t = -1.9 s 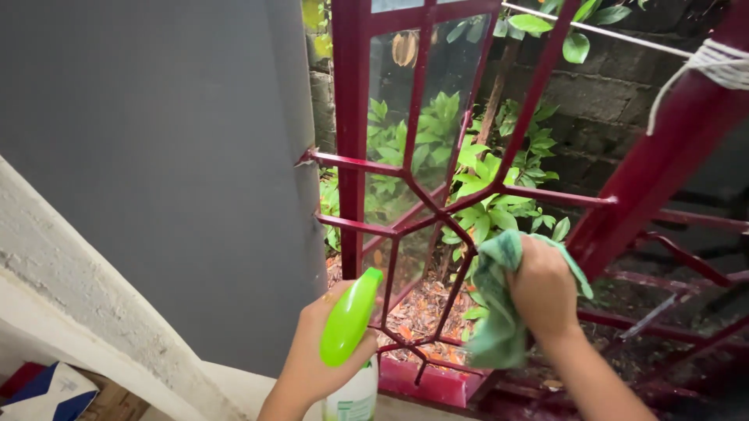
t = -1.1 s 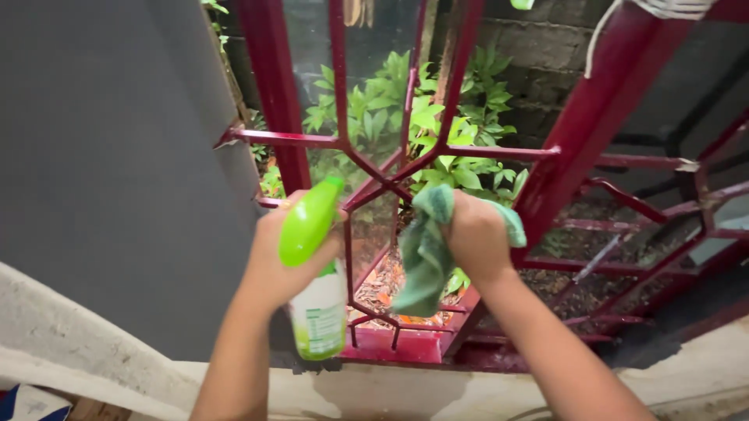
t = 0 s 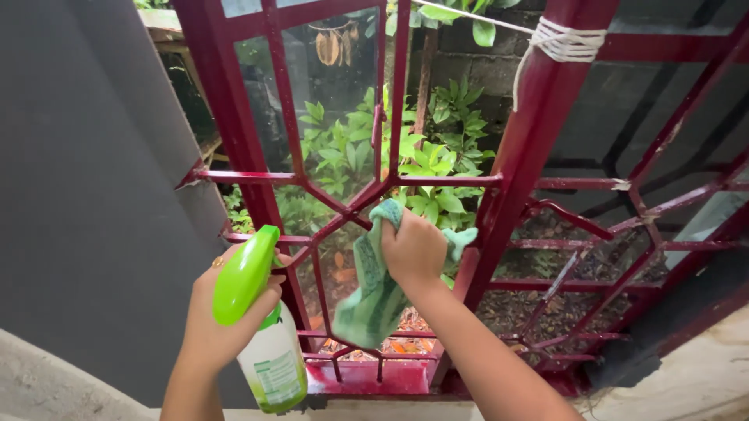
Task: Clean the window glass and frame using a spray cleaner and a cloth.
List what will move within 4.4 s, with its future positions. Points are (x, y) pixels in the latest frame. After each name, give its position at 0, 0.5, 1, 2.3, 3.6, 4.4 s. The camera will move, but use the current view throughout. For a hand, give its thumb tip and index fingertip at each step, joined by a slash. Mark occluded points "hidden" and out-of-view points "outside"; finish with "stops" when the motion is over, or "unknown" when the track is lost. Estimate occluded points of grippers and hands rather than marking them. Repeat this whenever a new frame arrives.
green and white spray bottle: (266, 327) (264, 339) (262, 333) (267, 329) (267, 333) (266, 347)
green striped cloth: (377, 281) (353, 266) (394, 289) (400, 308) (338, 267) (374, 268)
left hand: (274, 286)/(278, 250) (280, 299)/(285, 272) (281, 300)/(284, 265) (289, 303)/(292, 268) (285, 308)/(288, 273) (284, 319)/(284, 283)
right hand: (383, 215)/(392, 222) (415, 194)/(401, 203) (414, 249)/(407, 238) (367, 259)/(397, 246) (365, 214)/(370, 233) (427, 184)/(399, 215)

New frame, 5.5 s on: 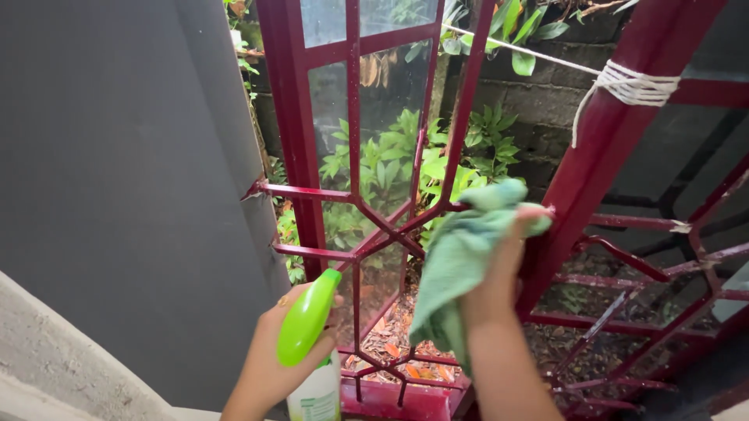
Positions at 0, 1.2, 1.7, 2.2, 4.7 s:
green striped cloth: (462, 263) (439, 279) (450, 249) (473, 250) (404, 210)
right hand: (523, 210)/(466, 196) (444, 254)/(461, 218) (535, 219)/(477, 186) (542, 192)/(497, 198) (382, 119)/(416, 116)

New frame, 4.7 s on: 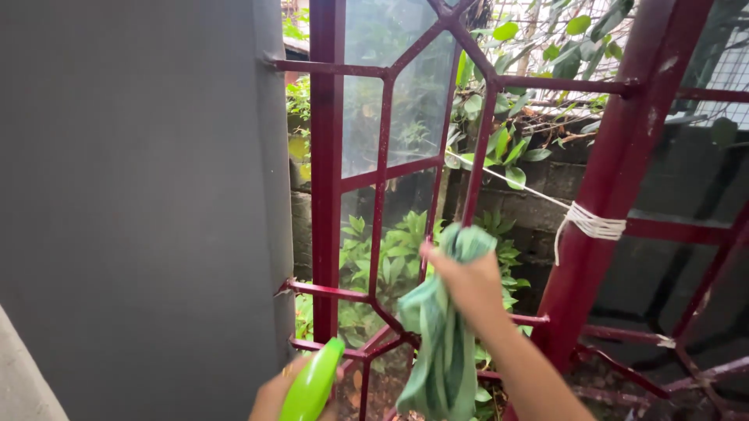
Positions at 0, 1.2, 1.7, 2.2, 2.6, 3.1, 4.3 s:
green and white spray bottle: hidden (269, 354) (266, 345) (258, 368) (227, 394) (279, 384) (297, 395)
green striped cloth: (445, 327) (393, 284) (376, 250) (379, 308) (356, 318) (365, 372) (420, 402)
right hand: (427, 248)/(453, 246) (432, 146)/(398, 176) (356, 142)/(387, 142) (398, 246)/(390, 246) (301, 264)/(317, 276) (349, 358)/(350, 337) (458, 364)/(440, 379)

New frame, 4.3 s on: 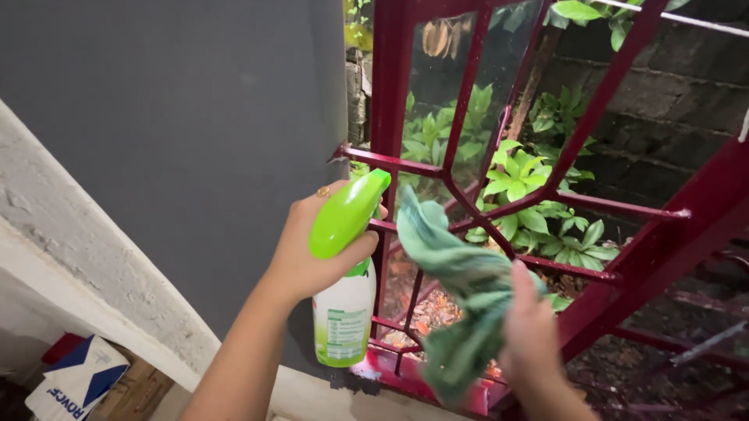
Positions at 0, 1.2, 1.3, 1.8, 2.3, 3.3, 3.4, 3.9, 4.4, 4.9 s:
green and white spray bottle: (344, 278) (348, 289) (347, 290) (342, 282) (340, 294) (332, 298) (331, 298) (341, 305) (293, 284) (300, 270)
green striped cloth: (465, 298) (466, 294) (491, 323) (508, 265) (509, 319) (459, 274) (451, 268) (413, 250) (399, 92) (422, 201)
left hand: (370, 238)/(377, 209) (375, 251)/(390, 219) (373, 252)/(387, 217) (369, 245)/(384, 216) (367, 256)/(381, 225) (362, 262)/(373, 227) (360, 265)/(372, 225) (358, 275)/(373, 231) (315, 279)/(326, 236) (319, 272)/(331, 226)
right hand: (511, 270)/(488, 281) (496, 285)/(484, 266) (530, 308)/(521, 277) (522, 222)/(521, 210) (494, 261)/(493, 246) (457, 248)/(458, 225) (455, 233)/(459, 216) (423, 200)/(428, 188) outside (457, 86)/(435, 109)

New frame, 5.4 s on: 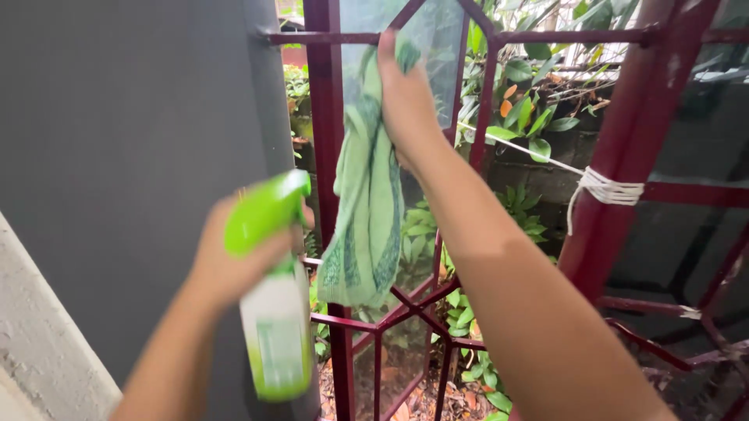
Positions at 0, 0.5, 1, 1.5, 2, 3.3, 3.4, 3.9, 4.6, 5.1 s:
green and white spray bottle: (274, 292) (262, 269) (259, 255) (261, 238) (255, 242) (276, 238) (279, 237) (361, 223) (439, 231) (337, 190)
green striped cloth: (369, 193) (370, 296) (365, 246) (405, 156) (379, 178) (519, 172) (492, 166) (547, 175) (579, 212) (461, 188)
left hand: (294, 238)/(303, 214) (281, 197)/(295, 166) (278, 187)/(289, 173) (271, 163)/(279, 153) (271, 167)/(277, 157) (292, 163)/(304, 144) (299, 160)/(311, 143) (419, 127)/(412, 116) (528, 115)/(497, 122) (372, 78)/(374, 76)
right hand: (385, 35)/(404, 55) (371, 170)/(364, 181) (385, 116)/(378, 123) (323, 69)/(326, 59) (330, 94)/(339, 70) (445, 14)/(453, 28) outside/(449, 33) outside/(585, 10) outside/(600, 77) (448, 0)/(469, 43)

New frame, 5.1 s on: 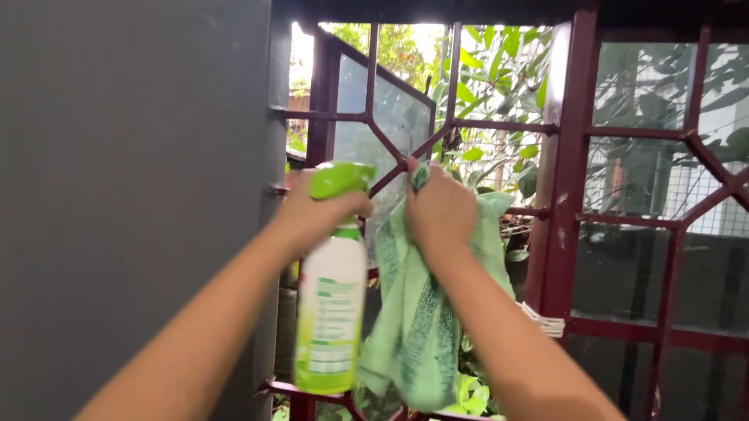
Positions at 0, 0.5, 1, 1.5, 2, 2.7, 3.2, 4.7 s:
green and white spray bottle: (331, 283) (311, 301) (310, 302) (299, 302) (303, 306) (303, 300) (300, 297) (297, 297)
green striped cloth: (427, 292) (470, 272) (460, 292) (386, 266) (509, 290) (430, 270) (410, 263) (435, 288)
left hand: (367, 205)/(366, 204) (353, 223)/(349, 216) (353, 229)/(349, 220) (345, 228)/(344, 219) (343, 232)/(341, 225) (347, 225)/(345, 217) (338, 224)/(341, 216) (331, 221)/(330, 218)
right hand: (415, 164)/(430, 189) (425, 159)/(440, 189) (442, 180)/(463, 202) (413, 141)/(412, 179) (454, 181)/(490, 216) (400, 144)/(417, 178) (381, 136)/(401, 166) (430, 180)/(455, 195)

